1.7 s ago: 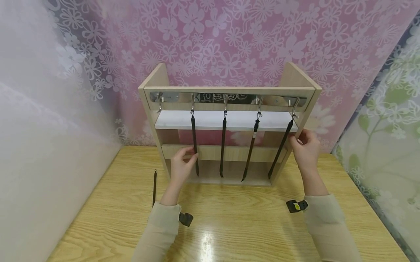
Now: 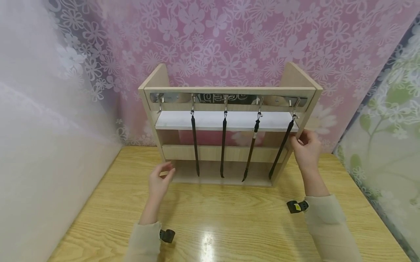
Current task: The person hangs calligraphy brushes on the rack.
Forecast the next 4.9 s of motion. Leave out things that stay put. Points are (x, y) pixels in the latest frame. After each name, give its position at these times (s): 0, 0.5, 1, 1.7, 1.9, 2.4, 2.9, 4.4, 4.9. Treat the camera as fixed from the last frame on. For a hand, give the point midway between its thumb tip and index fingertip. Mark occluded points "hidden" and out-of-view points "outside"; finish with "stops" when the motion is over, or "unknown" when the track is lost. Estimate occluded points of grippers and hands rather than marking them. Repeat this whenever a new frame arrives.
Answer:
dark calligraphy brush: (155, 203) (155, 203) (155, 203) (155, 203) (155, 203) (155, 205) (156, 205) (150, 182) (151, 169)
left hand: (178, 166) (166, 175) (161, 183) (158, 191) (158, 193) (159, 195) (160, 196) (154, 178) (157, 169)

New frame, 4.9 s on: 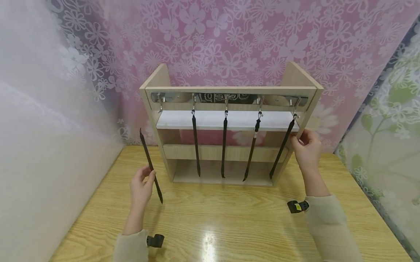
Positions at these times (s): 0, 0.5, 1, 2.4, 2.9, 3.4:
dark calligraphy brush: (152, 167) (155, 160) (162, 157) (165, 152) stops
left hand: (158, 169) (164, 163) (170, 160) (171, 154) stops

